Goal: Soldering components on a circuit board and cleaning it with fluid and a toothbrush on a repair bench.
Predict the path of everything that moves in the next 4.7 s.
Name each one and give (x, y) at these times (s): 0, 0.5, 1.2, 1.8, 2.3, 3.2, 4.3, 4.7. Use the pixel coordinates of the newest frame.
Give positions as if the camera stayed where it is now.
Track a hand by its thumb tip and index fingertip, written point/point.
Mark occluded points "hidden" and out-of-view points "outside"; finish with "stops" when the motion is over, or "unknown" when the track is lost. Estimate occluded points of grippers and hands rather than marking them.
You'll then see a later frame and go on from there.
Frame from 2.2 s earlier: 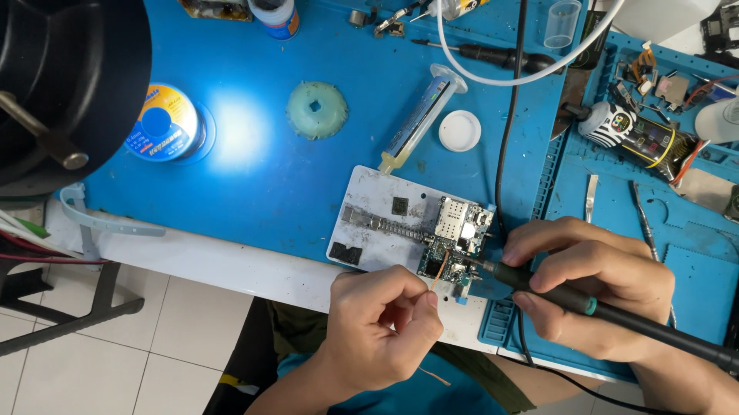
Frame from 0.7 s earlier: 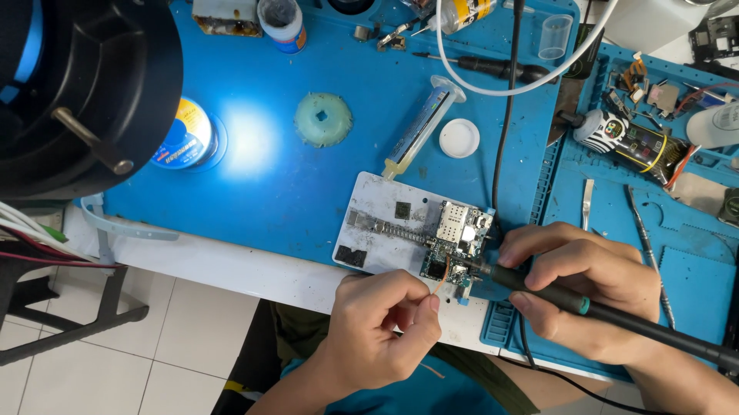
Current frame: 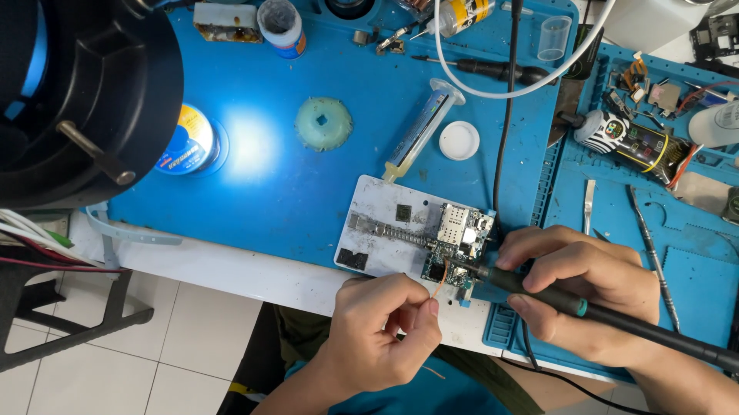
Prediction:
copper desoldering wick: (439, 287) (438, 283) (432, 290) (434, 298) (433, 310) (432, 308) (424, 301) (422, 293)
left hand: (435, 307)/(424, 323) (434, 302)/(425, 318) (431, 311)/(417, 326) (431, 318)/(417, 332) (421, 332)/(404, 344) (424, 328)/(406, 341) (426, 317)/(402, 333) (424, 311)/(406, 329)

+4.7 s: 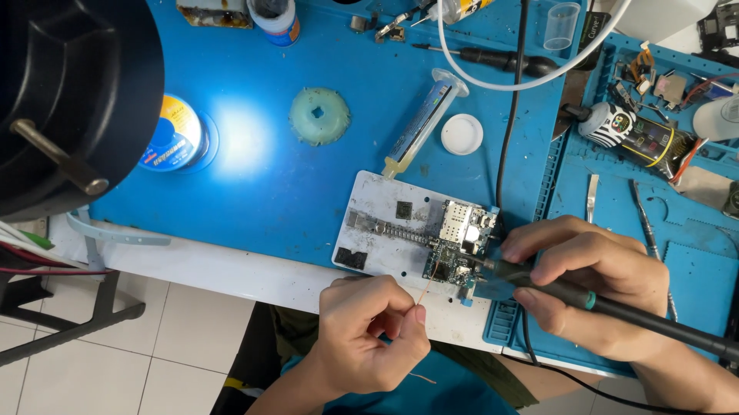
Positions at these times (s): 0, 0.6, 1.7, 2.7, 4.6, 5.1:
black soldering iron with green ring: (590, 300) (584, 302) (584, 300) (659, 265) hidden hidden
left hand: (425, 313)/(406, 331) (419, 307)/(404, 329) (422, 311)/(407, 333) (411, 309)/(395, 331) (410, 316)/(391, 330) (412, 321)/(390, 335)
right hand: (521, 294)/(538, 279) (516, 298)/(531, 280) (519, 296)/(532, 277) (598, 263)/(618, 244) unknown

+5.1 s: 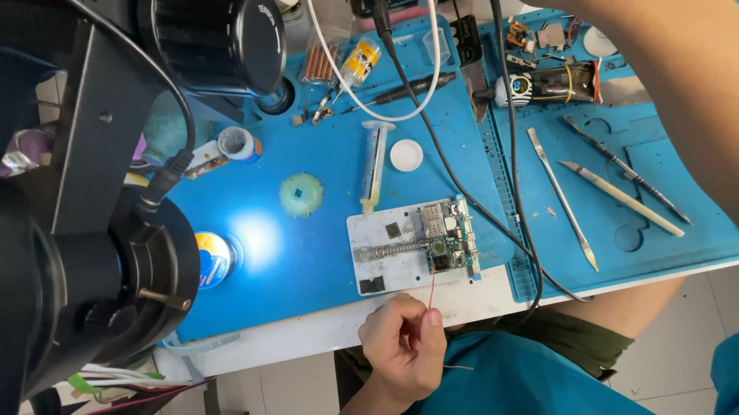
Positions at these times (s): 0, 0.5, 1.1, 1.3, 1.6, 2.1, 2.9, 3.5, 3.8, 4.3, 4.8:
copper desoldering wick: (431, 296) (423, 296) (347, 124) (328, 140) (318, 139) (311, 128) (313, 122) (314, 123) (314, 125) (314, 132) (310, 137)
translucent squeeze bottle with nozzle: (599, 41) (599, 41) (650, 9) (599, 135) (527, 171) (516, 175) (520, 176) (541, 167) (641, 112) (689, 88) (669, 103)
left hand: (433, 311)/(426, 330) (429, 310)/(425, 329) (343, 153)/(335, 185) (331, 163)/(326, 182) (322, 164)/(320, 176) (314, 152)/(311, 164) (315, 149)/(312, 160) (317, 150)/(312, 160) (316, 151)/(312, 158) (317, 151)/(307, 158) (312, 154)/(302, 153)

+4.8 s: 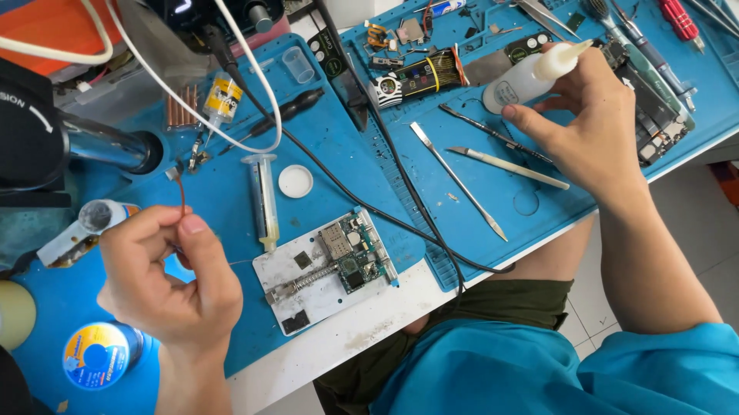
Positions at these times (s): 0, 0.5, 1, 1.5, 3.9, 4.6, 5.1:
copper desoldering wick: (182, 199) (180, 199) (184, 203) (178, 201) (268, 259) (288, 282) (287, 274)
translucent squeeze bottle with nozzle: (530, 77) (534, 77) (501, 87) (489, 86) (502, 89) stops
grey-green toothbrush: (633, 55) (633, 55) (633, 55) (633, 55) (566, 188) (372, 243) (344, 261)
left hand: (188, 216)/(180, 217) (185, 217)/(173, 215) (193, 220)/(176, 218) (186, 220)/(173, 221) (267, 262)/(265, 276) (283, 298)/(273, 310) (277, 287)/(266, 302)
right hand: (508, 108)/(539, 64) (514, 112)/(537, 68) (489, 120)/(507, 78) (482, 136)/(501, 74) (588, 211)/(580, 183) (448, 242)/(413, 234) (412, 257)/(395, 252)

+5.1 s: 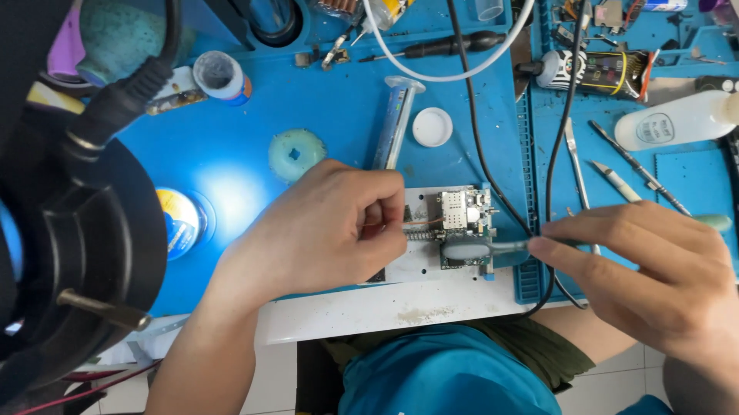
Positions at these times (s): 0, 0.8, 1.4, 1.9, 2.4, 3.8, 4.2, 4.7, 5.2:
translucent squeeze bottle with nozzle: (679, 121) (679, 121) (679, 121) (679, 121) (679, 121) (679, 121) (696, 116) (597, 214) (586, 208)
grey-green toothbrush: (554, 243) (561, 232) (557, 225) (547, 243) (557, 228) (730, 281) outside (710, 243) (678, 252)
right hand: (566, 262)/(537, 247) (578, 252)/(553, 231) (579, 237)/(547, 229) (557, 241)/(537, 231) (580, 242)/(549, 231) outside (650, 144)/outside (595, 236)/(668, 227) (588, 225)/(667, 236)

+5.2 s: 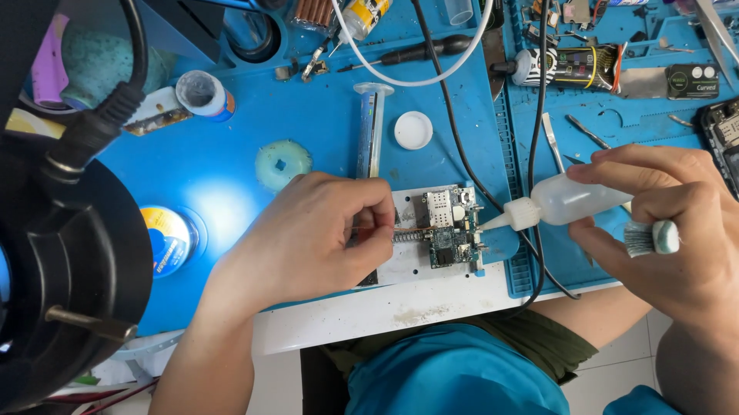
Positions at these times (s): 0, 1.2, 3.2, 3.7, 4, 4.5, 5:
translucent squeeze bottle with nozzle: (566, 199) outside (661, 1) stops
grey-green toothbrush: (658, 236) outside (700, 178) (533, 227) (533, 231) (534, 242) (541, 243)
right hand: (571, 216)/(644, 221) (699, 123)/outside (664, 191)/(678, 172) (551, 239)/(516, 228) (548, 240)/(518, 229) (539, 258)/(509, 240) (564, 246)/(520, 240)

